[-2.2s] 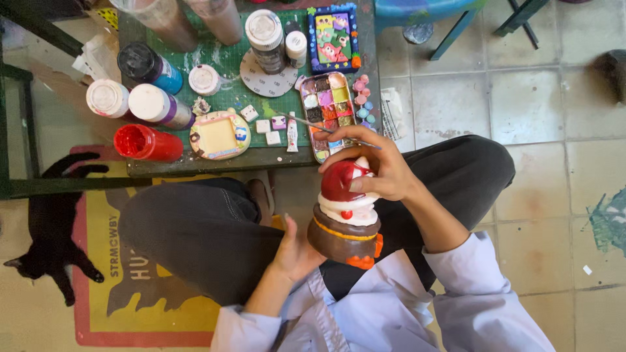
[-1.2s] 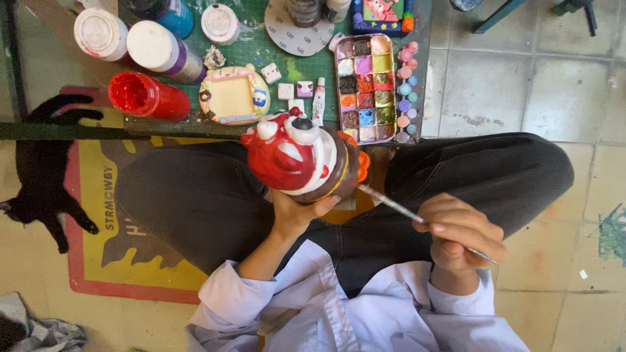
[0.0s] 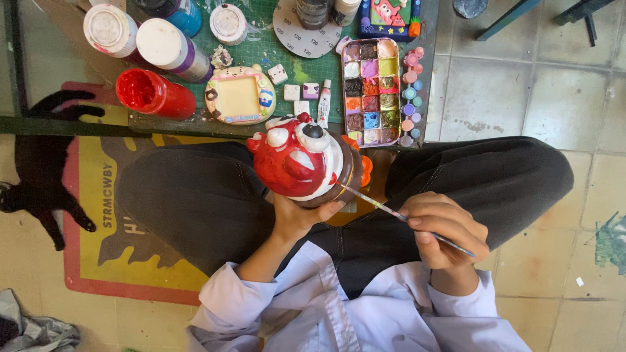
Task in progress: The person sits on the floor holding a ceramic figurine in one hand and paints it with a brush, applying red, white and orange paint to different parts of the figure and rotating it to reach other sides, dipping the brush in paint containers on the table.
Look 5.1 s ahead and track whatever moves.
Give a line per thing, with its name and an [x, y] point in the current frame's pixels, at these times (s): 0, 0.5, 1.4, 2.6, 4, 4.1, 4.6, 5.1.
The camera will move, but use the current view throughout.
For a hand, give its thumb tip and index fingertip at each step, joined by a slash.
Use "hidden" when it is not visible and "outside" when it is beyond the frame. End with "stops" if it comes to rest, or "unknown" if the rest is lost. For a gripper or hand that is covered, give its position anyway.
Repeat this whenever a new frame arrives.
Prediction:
red and brown ceramic figurine: [307, 161] [298, 155] [281, 130] [314, 104] [318, 92] [316, 93] [315, 86] [324, 103]
thin blue-handled paintbrush: [407, 219] [396, 213] [389, 184] [450, 139] [528, 105] [538, 97] [584, 79] outside
left hand: [338, 206]/[314, 162] [330, 200]/[302, 154] [313, 180]/[290, 131] [344, 158]/[323, 109] [332, 166]/[322, 92] [328, 167]/[318, 94] [326, 170]/[319, 86] [341, 194]/[334, 113]
right hand: [419, 225]/[417, 219] [406, 214]/[405, 208] [401, 185]/[400, 181] [466, 139]/[459, 138] [617, 109]/[540, 102] outside/[549, 91] outside/[575, 77] outside

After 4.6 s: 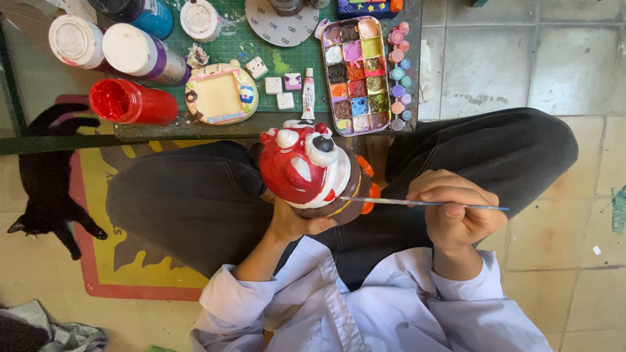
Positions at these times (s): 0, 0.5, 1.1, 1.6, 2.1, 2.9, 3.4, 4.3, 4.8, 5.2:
red and brown ceramic figurine: [317, 174] [323, 185] [311, 194] [305, 192] [302, 192] [275, 179] [263, 178] [254, 180] [257, 180] [261, 181]
thin blue-handled paintbrush: [423, 203] [439, 228] [428, 243] [424, 239] [426, 242] [390, 264] [363, 259] [345, 253] [341, 258] [346, 251]
left hand: [328, 225]/[319, 169] [338, 238]/[329, 186] [327, 248]/[316, 190] [321, 248]/[309, 186] [319, 250]/[308, 185] [299, 233]/[282, 175] [291, 231]/[279, 179] [279, 230]/[266, 178] [281, 229]/[268, 177] [285, 228]/[273, 179]
right hand: [458, 214]/[428, 193] [477, 249]/[446, 218] [465, 263]/[434, 228] [460, 257]/[430, 224] [464, 262]/[432, 228] [397, 294]/[395, 243] [364, 287]/[373, 238] [344, 272]/[355, 233] [338, 276]/[352, 239] [345, 271]/[357, 233]

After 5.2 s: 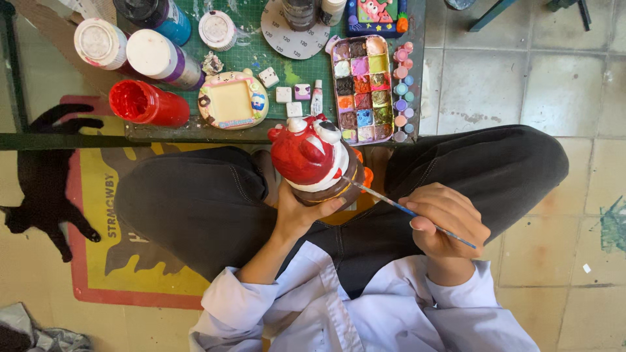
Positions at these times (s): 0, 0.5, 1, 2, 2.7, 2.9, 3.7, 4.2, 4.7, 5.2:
red and brown ceramic figurine: [317, 162] [323, 159] [324, 161] [328, 164] [329, 163] [328, 163] [351, 256] outside [342, 349] [278, 313]
thin blue-handled paintbrush: [409, 211] [414, 207] [410, 209] [414, 213] [420, 209] [421, 206] [463, 256] [577, 346] outside outside
left hand: [339, 203]/[325, 162] [346, 199]/[330, 159] [346, 199]/[332, 161] [349, 202]/[335, 165] [352, 202]/[337, 164] [351, 202]/[336, 163] [355, 321]/[342, 229] outside/[362, 295] outside/[285, 275] outside/[211, 233]
right hand: [413, 223]/[414, 199] [414, 217]/[418, 196] [412, 218]/[415, 198] [416, 222]/[419, 201] [422, 218]/[423, 198] [423, 217]/[426, 196] [469, 302]/[466, 255] outside outside outside

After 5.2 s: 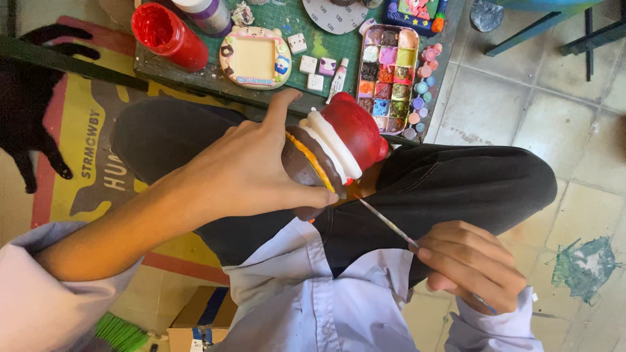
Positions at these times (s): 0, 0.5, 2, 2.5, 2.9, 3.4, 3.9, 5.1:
red and brown ceramic figurine: [328, 156] [311, 149] [309, 133] [312, 127] [315, 125] [313, 125] [307, 124] [308, 126]
thin blue-handled paintbrush: [423, 251] [396, 233] [375, 208] [379, 204] [383, 202] [381, 203] stops
left hand: [322, 206]/[280, 89] [302, 199]/[267, 78] [306, 176]/[271, 73] [305, 170]/[274, 69] [311, 167]/[277, 66] [309, 164]/[278, 69] [304, 164]/[274, 69] [305, 167]/[274, 67]
right hand: [421, 287]/[424, 245] [394, 270]/[399, 227] [358, 234]/[372, 201] [362, 229]/[374, 196] [368, 226]/[378, 193] [365, 230]/[377, 195] stops

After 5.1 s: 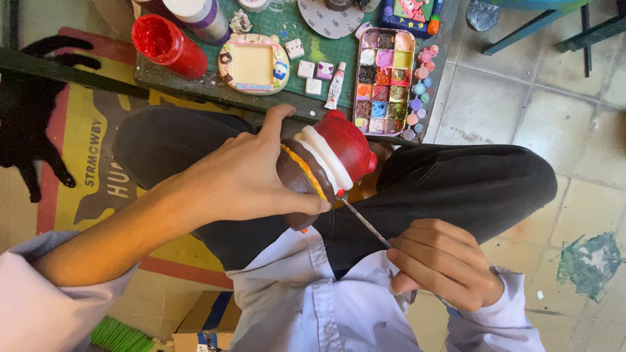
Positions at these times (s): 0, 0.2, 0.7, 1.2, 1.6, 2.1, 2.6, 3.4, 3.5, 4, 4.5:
red and brown ceramic figurine: [321, 168] [320, 169] [321, 169] [321, 170] [321, 170] [319, 171] [319, 173] [324, 179] [324, 183] [289, 215] [289, 212]
thin blue-handled paintbrush: [398, 253] [397, 253] [398, 254] [398, 256] [397, 253] [395, 256] [397, 257] [406, 264] [420, 269] [389, 269] [388, 262]
left hand: [320, 214]/[284, 106] [316, 213]/[277, 114] [318, 214]/[278, 111] [320, 215]/[285, 109] [318, 215]/[283, 110] [319, 216]/[283, 116] [318, 216]/[280, 119] [319, 218]/[281, 126] [325, 211]/[289, 127] [298, 202]/[294, 221] [304, 200]/[297, 218]
right hand: [382, 283]/[394, 246] [380, 281]/[392, 245] [380, 280]/[392, 244] [381, 284]/[391, 246] [383, 282]/[394, 244] [380, 287]/[391, 246] [381, 285]/[392, 247] [395, 297]/[406, 259] [420, 315]/[424, 268] [395, 299]/[390, 261] [386, 288]/[386, 253]

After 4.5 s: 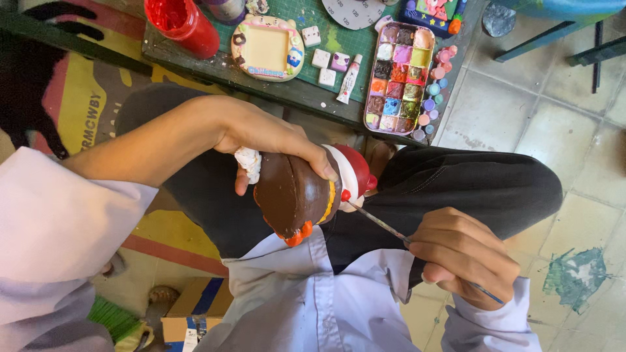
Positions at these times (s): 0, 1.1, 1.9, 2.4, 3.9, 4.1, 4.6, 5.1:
red and brown ceramic figurine: [312, 192] [324, 181] [314, 171] [285, 125] [235, 49] [233, 48] [232, 47] [276, 71]
thin blue-handled paintbrush: [423, 249] [431, 235] [448, 205] outside outside outside outside [410, 3]
crumpled white tissue: [248, 163] [260, 156] [250, 151] [229, 110] [203, 58] [201, 56] [195, 51] [220, 57]
left hand: [333, 178]/[317, 200] [345, 171]/[323, 189] [322, 155]/[310, 177] [283, 97]/[295, 128] [229, 14]/[257, 63] [225, 10]/[255, 61] [227, 11]/[246, 65] [273, 33]/[278, 85]
right hand: [423, 277]/[418, 241] [427, 260]/[426, 227] [494, 229]/[464, 202] outside outside outside outside outside/[428, 3]

